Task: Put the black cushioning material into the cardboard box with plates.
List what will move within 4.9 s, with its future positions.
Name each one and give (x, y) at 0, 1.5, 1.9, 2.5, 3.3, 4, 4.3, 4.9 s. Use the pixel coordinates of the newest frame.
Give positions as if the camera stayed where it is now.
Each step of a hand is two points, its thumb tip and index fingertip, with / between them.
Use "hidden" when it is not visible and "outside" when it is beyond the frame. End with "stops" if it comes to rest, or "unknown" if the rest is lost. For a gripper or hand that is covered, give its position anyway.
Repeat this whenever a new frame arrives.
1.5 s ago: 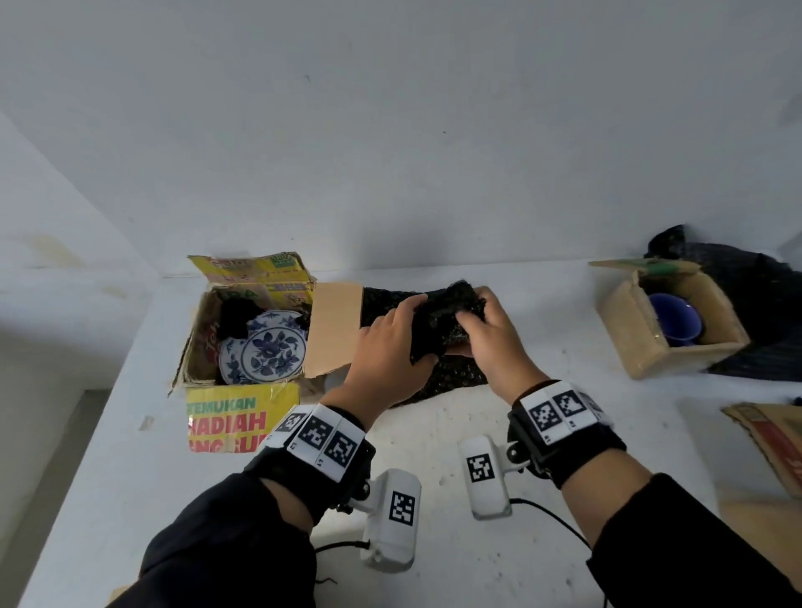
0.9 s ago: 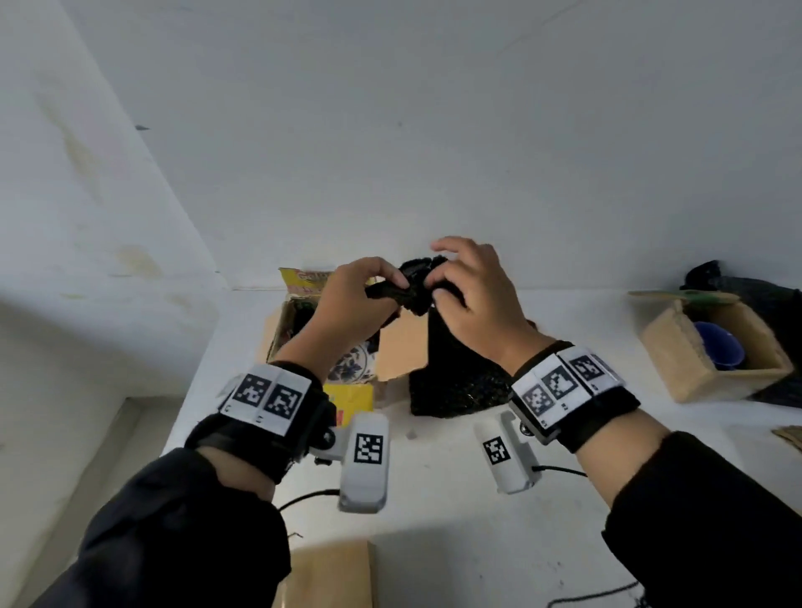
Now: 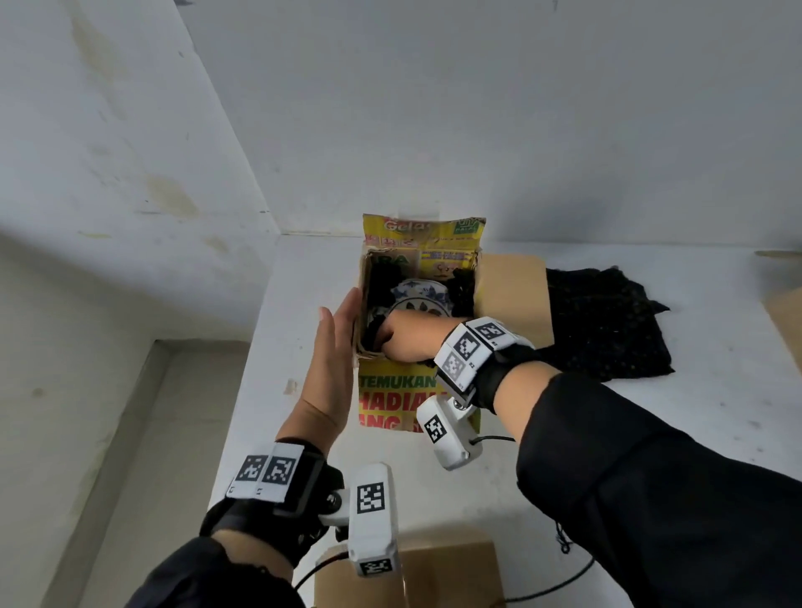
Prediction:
small black bubble wrap piece: (373, 332) (379, 343) stops
small black bubble wrap piece: (604, 313) (604, 313) (604, 313) (604, 313) (604, 313) (630, 316) (607, 309) (645, 294)
left hand: (332, 305)/(363, 289) (351, 313)/(368, 286) (354, 317)/(367, 288) (354, 316)/(365, 286) (356, 313)/(366, 290) (642, 320)/(641, 278) (610, 341)/(605, 290) (633, 312)/(636, 291)
right hand: (384, 344)/(378, 355) (391, 352)/(383, 350) (391, 338)/(392, 349) (387, 342)/(390, 343) (373, 337)/(374, 346) (649, 297)/(634, 286) (616, 336)/(615, 284) (676, 287)/(670, 271)

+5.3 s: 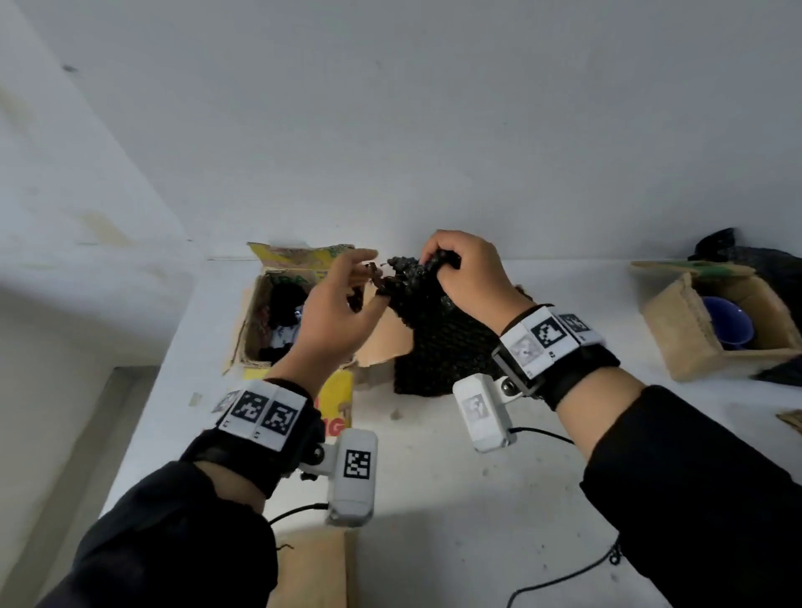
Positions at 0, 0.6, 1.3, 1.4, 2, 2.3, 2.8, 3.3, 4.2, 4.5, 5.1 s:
small black bubble wrap piece: (411, 282) (341, 354) (311, 356) (322, 356) (314, 357) (309, 356) (301, 360) (301, 360) (301, 360) hidden hidden
square black bubble wrap sheet: (451, 349) (451, 349) (451, 349) (451, 349) (451, 349) (451, 349) (451, 349) (474, 332) (544, 317) (481, 289) (311, 336)
left hand: (383, 292)/(377, 258) (219, 317)/(257, 305) (223, 326)/(259, 305) (227, 322)/(259, 303) (231, 323)/(257, 303) (234, 319)/(261, 304) (344, 282)/(378, 270) (465, 349)/(455, 330) (508, 336)/(490, 313) (419, 305)/(409, 278) (260, 351)/(231, 315)
right hand: (449, 269)/(421, 267) (337, 334)/(331, 342) (330, 350)/(331, 354) (326, 347)/(329, 333) (290, 358)/(329, 339) (315, 348)/(355, 370) (440, 328)/(435, 316) (530, 360)/(546, 341) (584, 329)/(592, 329) (537, 302)/(545, 286) (370, 325)/(392, 338)

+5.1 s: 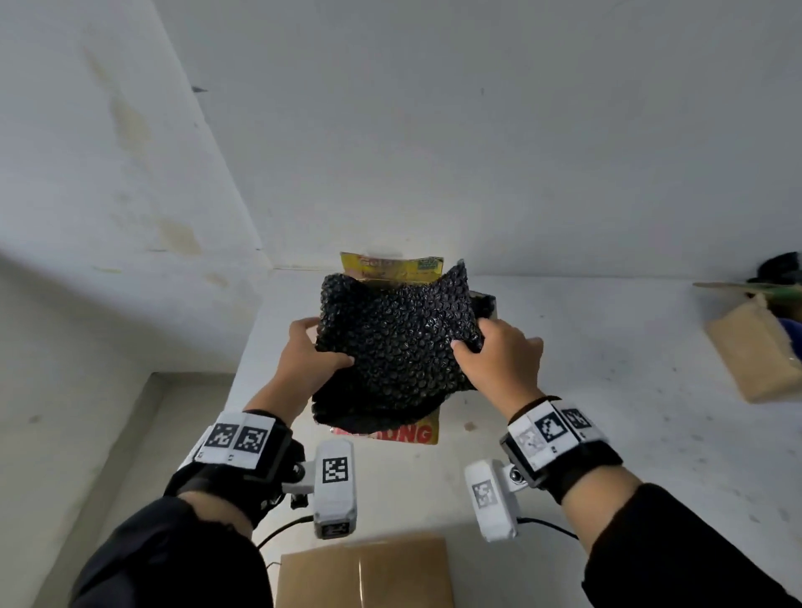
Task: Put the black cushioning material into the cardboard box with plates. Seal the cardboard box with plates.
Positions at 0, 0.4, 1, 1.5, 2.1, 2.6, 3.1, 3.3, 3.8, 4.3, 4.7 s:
square black bubble wrap sheet: (395, 345) (379, 329) (368, 317) (360, 317) (354, 320) (374, 321) (364, 318) (367, 322) (350, 316) stops
cardboard box with yellow printed flaps: (391, 351) (391, 351) (383, 334) (387, 334) stops
left hand: (351, 357)/(320, 321) (345, 322)/(322, 281) (334, 309)/(334, 290) (332, 332)/(340, 303) (339, 342)/(343, 311) (326, 323)/(344, 311) (324, 326)/(340, 309) (326, 325)/(344, 309) (315, 345)/(300, 331) (310, 332)/(303, 314) (338, 355)/(367, 353)
right hand: (458, 335)/(480, 349) (441, 319)/(456, 302) (368, 350)/(354, 324) (383, 345)/(365, 337) (385, 344)/(376, 336) (360, 371)/(358, 320) (372, 358)/(392, 310) (370, 361)/(392, 323) (478, 333)/(481, 294) (420, 323)/(423, 312) (458, 377)/(419, 354)

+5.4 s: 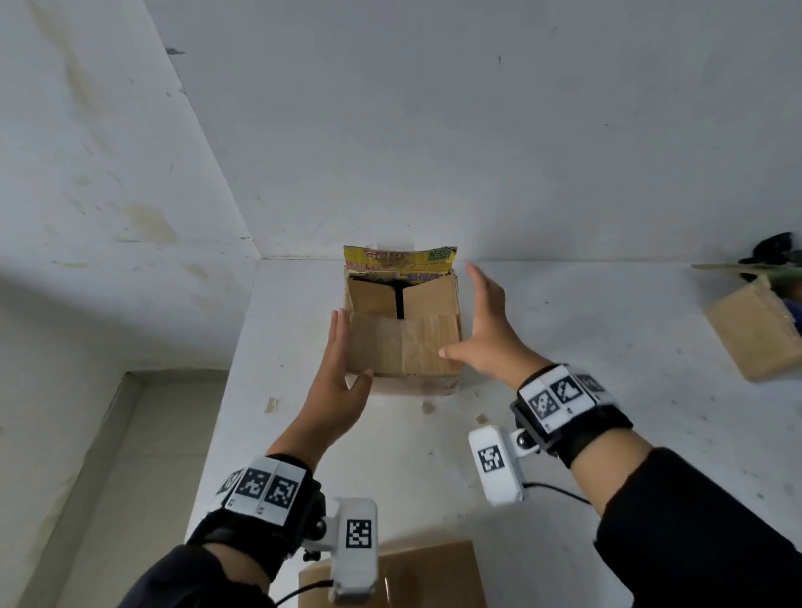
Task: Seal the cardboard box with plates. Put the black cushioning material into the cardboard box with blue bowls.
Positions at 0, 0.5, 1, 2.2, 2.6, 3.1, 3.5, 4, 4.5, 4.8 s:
left hand: (367, 371)/(342, 309) (364, 371)/(326, 297) (368, 375)/(352, 312) (504, 393)/(489, 328) outside outside outside outside outside outside
right hand: (438, 347)/(467, 265) (429, 312)/(410, 287) (397, 361)/(390, 327) (575, 442)/(546, 408) outside outside outside outside outside outside

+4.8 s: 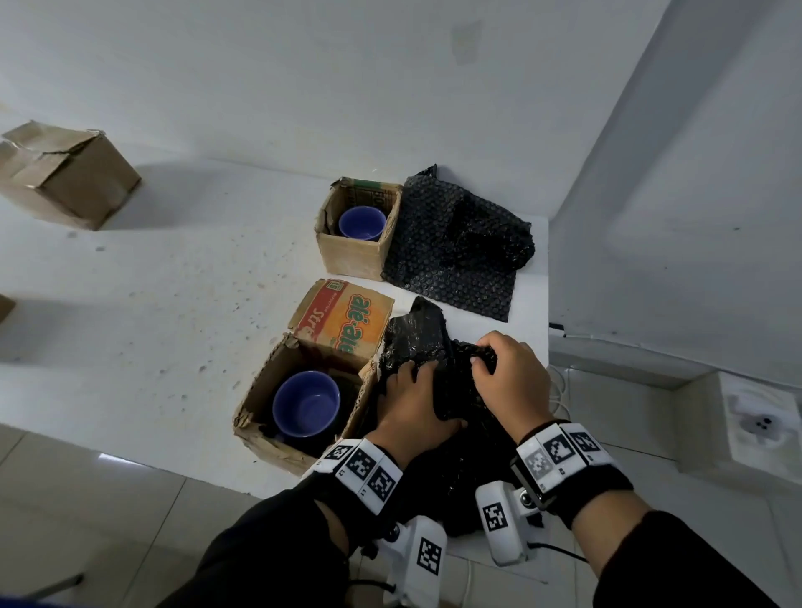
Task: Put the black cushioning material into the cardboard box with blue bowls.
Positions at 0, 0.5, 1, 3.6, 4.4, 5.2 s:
black bubble wrap strip: (461, 376) (482, 327) (416, 300) (322, 369) (310, 360) (310, 360)
black bubble wrap strip with glossy tape: (416, 341) (416, 341) (416, 341) (416, 341) (423, 361) (431, 348)
left hand: (466, 420)/(436, 358) (492, 376)/(463, 307) (387, 297)/(385, 288) (248, 355)/(284, 355) (436, 392)/(425, 336) (414, 354)/(416, 318)
right hand: (476, 357)/(477, 348) (488, 282)/(485, 277) (455, 291)/(437, 280) (281, 391)/(315, 372) (460, 413)/(421, 392) (451, 346)/(431, 314)

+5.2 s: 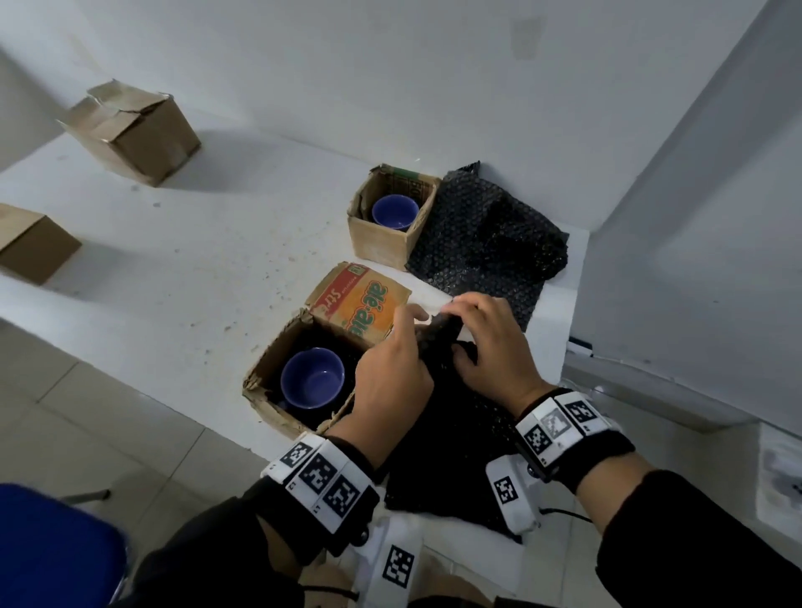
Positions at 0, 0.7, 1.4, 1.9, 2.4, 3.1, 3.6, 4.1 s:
black bubble wrap strip with glossy tape: (439, 345) (391, 286) (295, 392) (287, 391) (291, 407) (304, 371) (282, 412) (351, 357)
left hand: (417, 348)/(424, 314) (368, 307)/(363, 288) (266, 376)/(309, 393) (294, 338)/(319, 317) (260, 307)/(310, 315) (263, 319)/(304, 314) (268, 316)/(311, 314) (273, 326)/(307, 313)
right hand: (457, 347)/(443, 311) (448, 270)/(418, 245) (359, 368)/(341, 377) (321, 392)/(335, 382) (300, 401)/(321, 423) (265, 374)/(279, 403) (253, 380)/(285, 394) (292, 398)/(341, 412)

